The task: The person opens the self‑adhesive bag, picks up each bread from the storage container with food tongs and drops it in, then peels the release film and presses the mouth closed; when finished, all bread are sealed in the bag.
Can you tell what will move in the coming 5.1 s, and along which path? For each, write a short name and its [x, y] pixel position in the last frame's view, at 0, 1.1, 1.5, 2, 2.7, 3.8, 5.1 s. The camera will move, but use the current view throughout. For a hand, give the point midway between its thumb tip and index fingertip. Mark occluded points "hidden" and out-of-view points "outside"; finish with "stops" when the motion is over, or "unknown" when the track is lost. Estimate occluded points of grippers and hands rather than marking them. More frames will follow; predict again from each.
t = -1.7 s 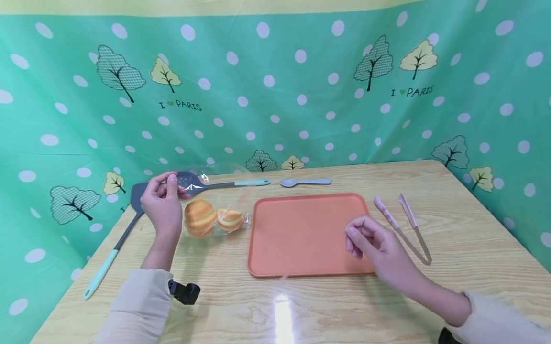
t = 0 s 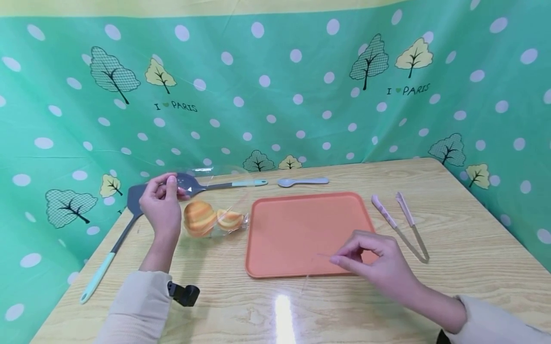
thin clear release film strip: [307, 279] [322, 307] stops
left hand: [169, 174] [170, 173] [171, 173] [172, 173] [174, 172] [154, 184] [159, 190]
right hand: [335, 265] [335, 294] [342, 292] [300, 233] [252, 195] [240, 188] [245, 186]

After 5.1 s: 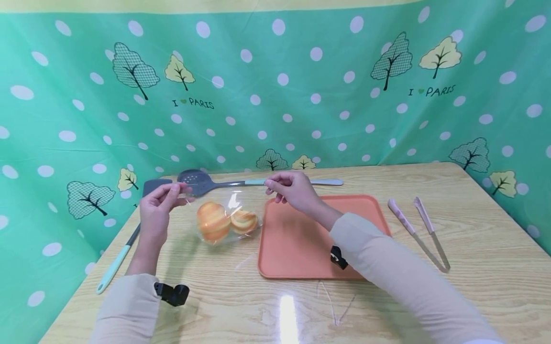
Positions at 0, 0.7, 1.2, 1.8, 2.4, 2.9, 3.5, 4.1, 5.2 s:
right hand: [261, 185] [262, 184] [254, 211] [260, 191] stops

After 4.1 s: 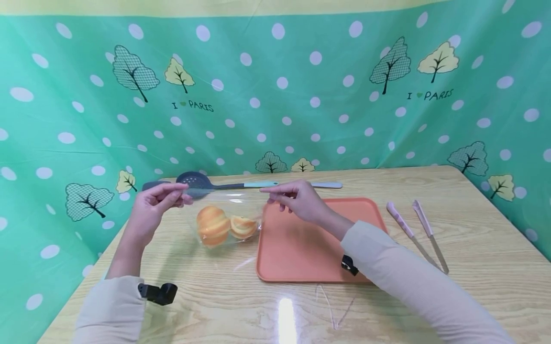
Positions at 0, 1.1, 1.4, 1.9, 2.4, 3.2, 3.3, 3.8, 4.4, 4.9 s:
left hand: [179, 191] [182, 190] [182, 188] [183, 183] [184, 188] [186, 181] [187, 180] [198, 175] [216, 174] [199, 167]
right hand: [262, 193] [262, 196] [259, 196] [265, 194] [263, 198] [265, 202] [266, 202] [240, 191] [223, 192] [240, 207]

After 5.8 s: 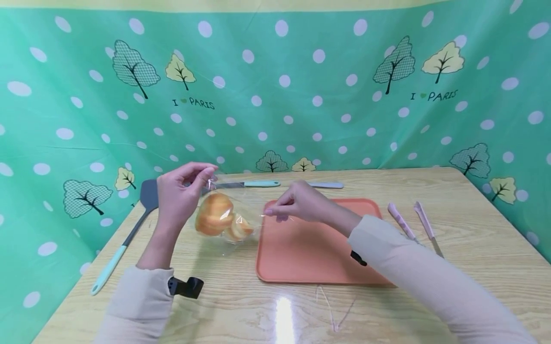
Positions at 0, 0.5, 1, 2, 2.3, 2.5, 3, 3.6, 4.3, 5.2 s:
clear plastic bag with two bread rolls: [225, 217] [222, 218] [221, 217] [216, 210] [216, 215] [211, 225] [219, 232] [221, 231] [224, 237] [222, 239]
left hand: [209, 168] [205, 167] [204, 165] [182, 167] [165, 177] [158, 187] [179, 186] [195, 189] [198, 199] [215, 231]
right hand: [266, 219] [269, 225] [267, 220] [268, 207] [262, 206] [258, 213] [255, 202] [258, 199] [250, 222] [235, 247]

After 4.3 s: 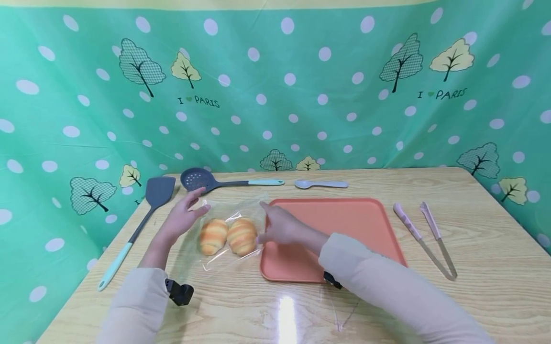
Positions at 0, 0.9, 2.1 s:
left hand: [203, 197] [219, 229] [218, 228]
right hand: [254, 221] [239, 245] [241, 245]

